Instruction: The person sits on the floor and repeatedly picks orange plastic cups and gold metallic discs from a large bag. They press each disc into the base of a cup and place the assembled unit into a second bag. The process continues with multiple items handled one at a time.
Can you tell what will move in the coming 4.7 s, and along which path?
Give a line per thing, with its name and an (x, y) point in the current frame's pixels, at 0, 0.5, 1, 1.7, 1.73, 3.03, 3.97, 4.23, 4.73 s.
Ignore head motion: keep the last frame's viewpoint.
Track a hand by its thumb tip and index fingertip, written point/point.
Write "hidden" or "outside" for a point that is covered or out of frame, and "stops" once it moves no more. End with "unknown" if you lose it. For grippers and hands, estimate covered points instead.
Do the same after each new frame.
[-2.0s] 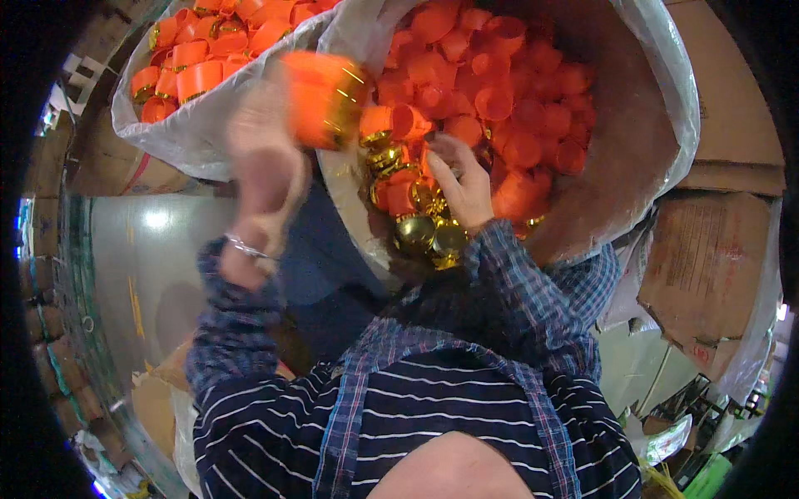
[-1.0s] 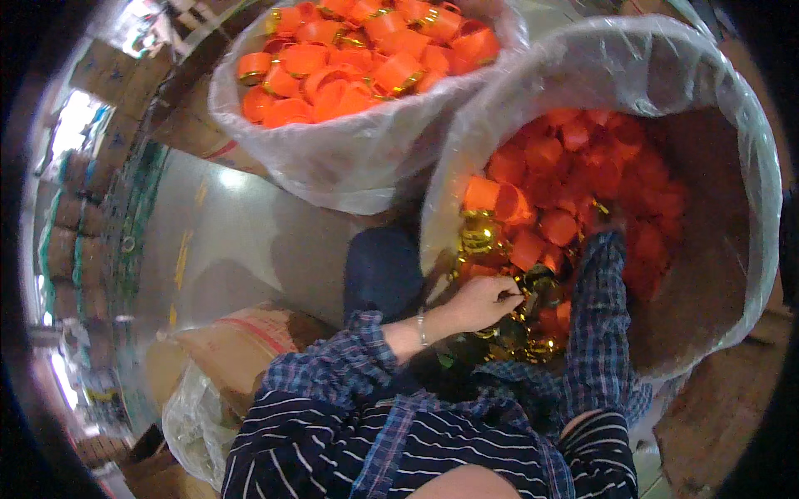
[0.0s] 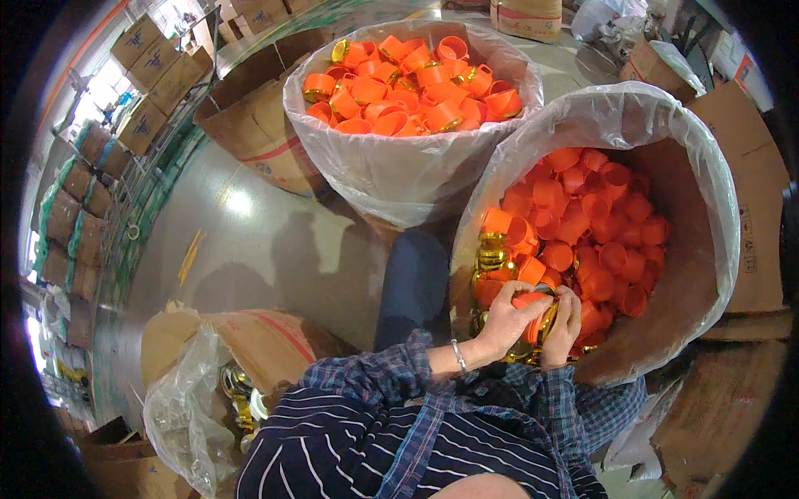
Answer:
orange plastic cup: (532, 312) (528, 311) (513, 323) (530, 298) (533, 296) (525, 296) (510, 304) (457, 139) hidden
gold metallic disc: (548, 321) (545, 313) (526, 321) hidden hidden (542, 303) (521, 309) (481, 151) hidden
left hand: (546, 299)/(534, 287) (544, 313)/(533, 297) (526, 287)/(527, 290) (540, 287)/(537, 279) (538, 282)/(533, 277) (533, 278)/(533, 273) (509, 279)/(512, 278) (452, 126)/(435, 110) (533, 266)/(534, 265)
right hand: (567, 297)/(559, 293) (564, 303)/(552, 297) (522, 319)/(538, 293) (552, 289)/(556, 278) (549, 288)/(557, 278) (543, 292)/(555, 277) (516, 304)/(531, 288) (531, 305)/(534, 296) (531, 276)/(532, 278)

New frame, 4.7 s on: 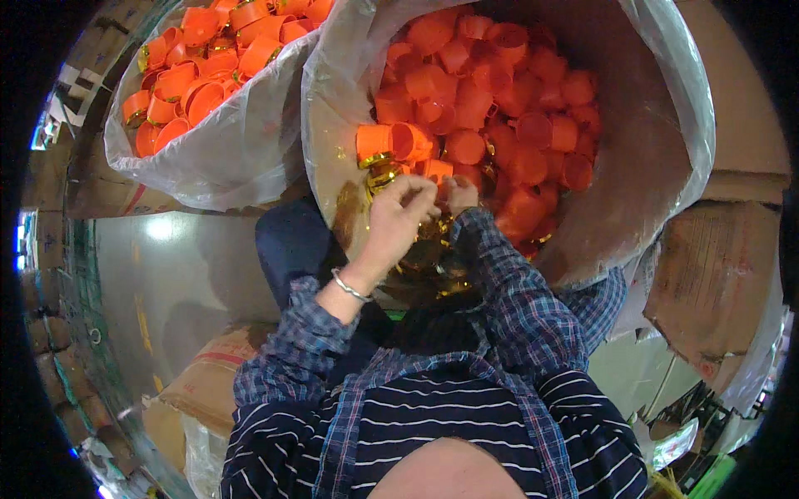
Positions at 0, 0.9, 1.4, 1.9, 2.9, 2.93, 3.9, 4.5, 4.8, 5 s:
orange plastic cup: hidden (422, 186) (425, 217) (408, 221) (421, 239) (425, 239) (446, 250) (446, 237) (435, 238) (442, 220)
gold metallic disc: hidden hidden hidden (476, 213) (448, 244) (453, 243) (465, 269) hidden hidden hidden
left hand: (427, 187)/(428, 184) (405, 180)/(407, 167) (418, 217)/(402, 196) (390, 206)/(385, 200) (416, 228)/(419, 224) (421, 230)/(421, 226) (465, 292)/(435, 236) (450, 241)/(442, 231) (416, 206)/(439, 210) (443, 222)/(450, 216)
right hand: (445, 179)/(447, 180) (480, 190)/(475, 191) (475, 206)/(484, 204) (469, 224)/(475, 212) (433, 250)/(452, 208) (439, 246)/(455, 206) (490, 211)/(455, 217) (485, 217)/(465, 208) (446, 232)/(457, 209) (471, 198)/(452, 193)

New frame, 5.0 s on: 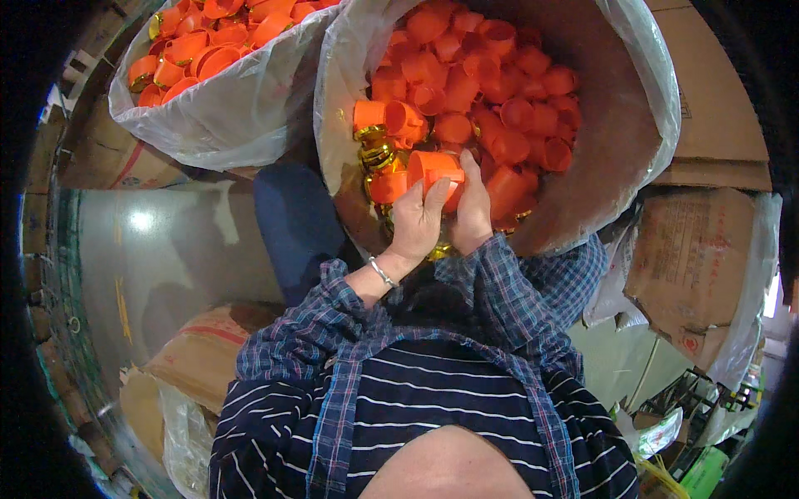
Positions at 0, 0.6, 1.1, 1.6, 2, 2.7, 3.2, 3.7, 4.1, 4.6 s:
orange plastic cup: (434, 178) (431, 195) (438, 183) (462, 207) (459, 216) (454, 212) (461, 221) (442, 233) (447, 230) (439, 240)
gold metallic disc: hidden (454, 196) (456, 199) (477, 227) (471, 239) (471, 232) (475, 242) (455, 255) (458, 249) (451, 261)
left hand: (438, 174)/(442, 174) (421, 151)/(440, 155) (454, 217)/(424, 165) (480, 248)/(459, 188) (471, 251)/(448, 196) (476, 250)/(445, 189) (476, 255)/(456, 199) (458, 266)/(437, 219) (462, 260)/(439, 218) (460, 271)/(437, 224)
right hand: (461, 160)/(444, 157) (462, 162)/(443, 169) (493, 168)/(469, 157) (489, 178)/(467, 176) (491, 180)/(466, 181) (495, 177)/(464, 175) (494, 178)/(465, 186) (462, 200)/(448, 203) (465, 194)/(448, 197) (464, 202)/(446, 210)

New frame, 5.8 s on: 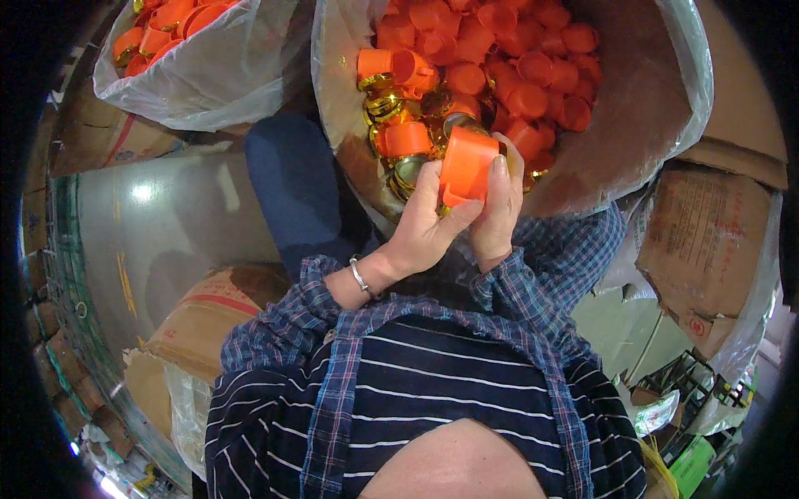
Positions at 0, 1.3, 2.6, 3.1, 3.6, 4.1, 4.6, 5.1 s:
orange plastic cup: (468, 167) (475, 183) (474, 201) (506, 177) (483, 167) outside hidden hidden
gold metallic disc: (501, 168) (510, 186) (510, 200) (538, 180) (512, 174) outside hidden hidden
left hand: (473, 199)/(464, 169) (465, 197)/(481, 188) (450, 149)/(487, 167) (487, 210)/(495, 201) (476, 194)/(482, 191) outside (432, 86)/(423, 76) (430, 77)/(414, 86)
right hand: (498, 162)/(494, 139) (490, 192)/(512, 151) (497, 202)/(506, 162) (531, 196)/(535, 159) (489, 207)/(482, 219) (448, 224)/(449, 227) (475, 148)/(477, 146) (467, 114)/(474, 111)

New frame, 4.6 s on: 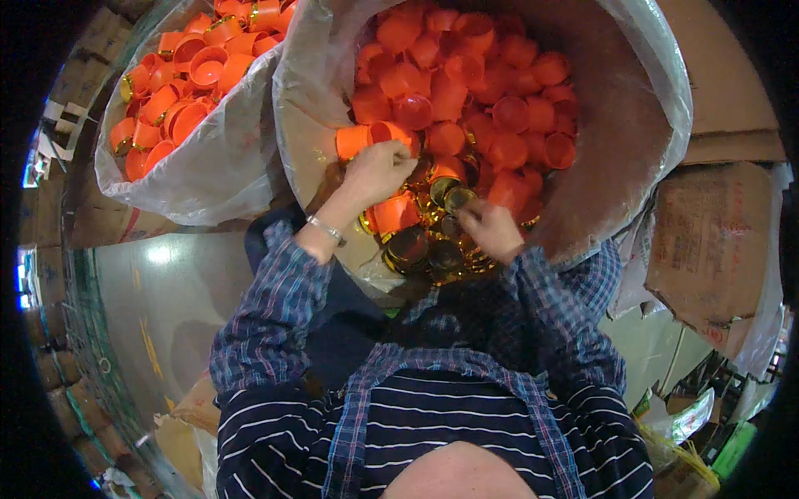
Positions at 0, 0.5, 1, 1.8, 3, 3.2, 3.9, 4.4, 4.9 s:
orange plastic cup: (395, 137) (391, 141) (403, 176) (428, 230) (438, 252) (434, 249) (180, 110) hidden hidden
gold metallic disc: hidden hidden (475, 158) (460, 228) (461, 249) (459, 244) (210, 100) hidden hidden
orange plastic cup: (396, 213) (396, 213) (396, 213) (396, 213) (396, 213) (396, 213) (396, 213) (400, 205) (403, 187)
left hand: (408, 161)/(399, 150) (411, 143)/(398, 154) (375, 153)/(394, 145) (427, 224)/(443, 217) (423, 236)/(442, 235) (415, 224)/(434, 221) (169, 128)/(161, 92) (401, 222)/(409, 189) (395, 179)/(388, 164)
right hand: (460, 214)/(463, 210) (458, 166)/(464, 161) (484, 164)/(481, 151) (449, 237)/(452, 199) (463, 233)/(462, 214) (452, 238)/(459, 213) (445, 211)/(450, 192) (468, 200)/(473, 189) (490, 189)/(494, 190)

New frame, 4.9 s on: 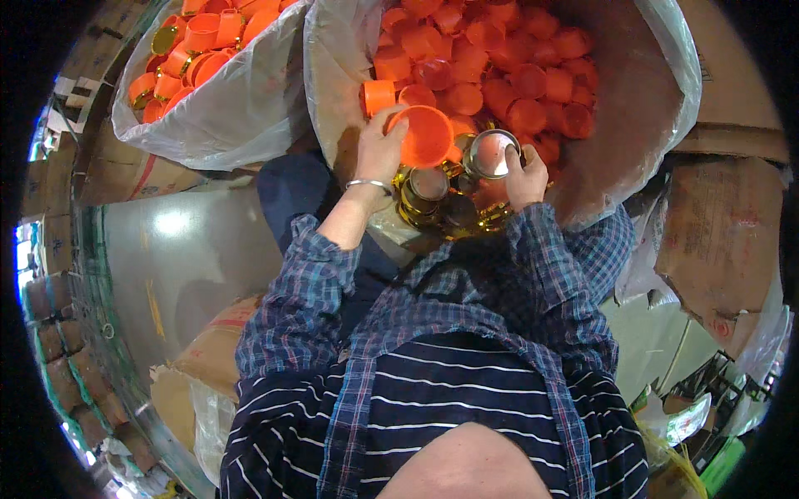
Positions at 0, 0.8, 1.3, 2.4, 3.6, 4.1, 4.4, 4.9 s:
orange plastic cup: (421, 136) (448, 201) (461, 193) (467, 194) (449, 209) (283, 86) hidden hidden
gold metallic disc: (493, 153) (478, 193) (488, 192) (498, 200) hidden (314, 72) hidden hidden
orange plastic cup: (522, 160) (522, 160) (522, 160) (522, 160) (522, 160) (522, 160) (517, 166) (420, 170)
left hand: (414, 128)/(407, 116) (463, 197)/(462, 183) (455, 176)/(464, 177) (473, 203)/(479, 189) (454, 197)/(460, 194) (272, 104)/(265, 64) (206, 50)/(198, 37) (414, 156)/(428, 152)
right hand: (506, 147)/(511, 150) (479, 198)/(470, 166) (482, 181)/(492, 160) (523, 166)/(481, 161) (472, 186)/(466, 178) (469, 166)/(496, 130) (519, 141)/(543, 138) (459, 185)/(473, 163)

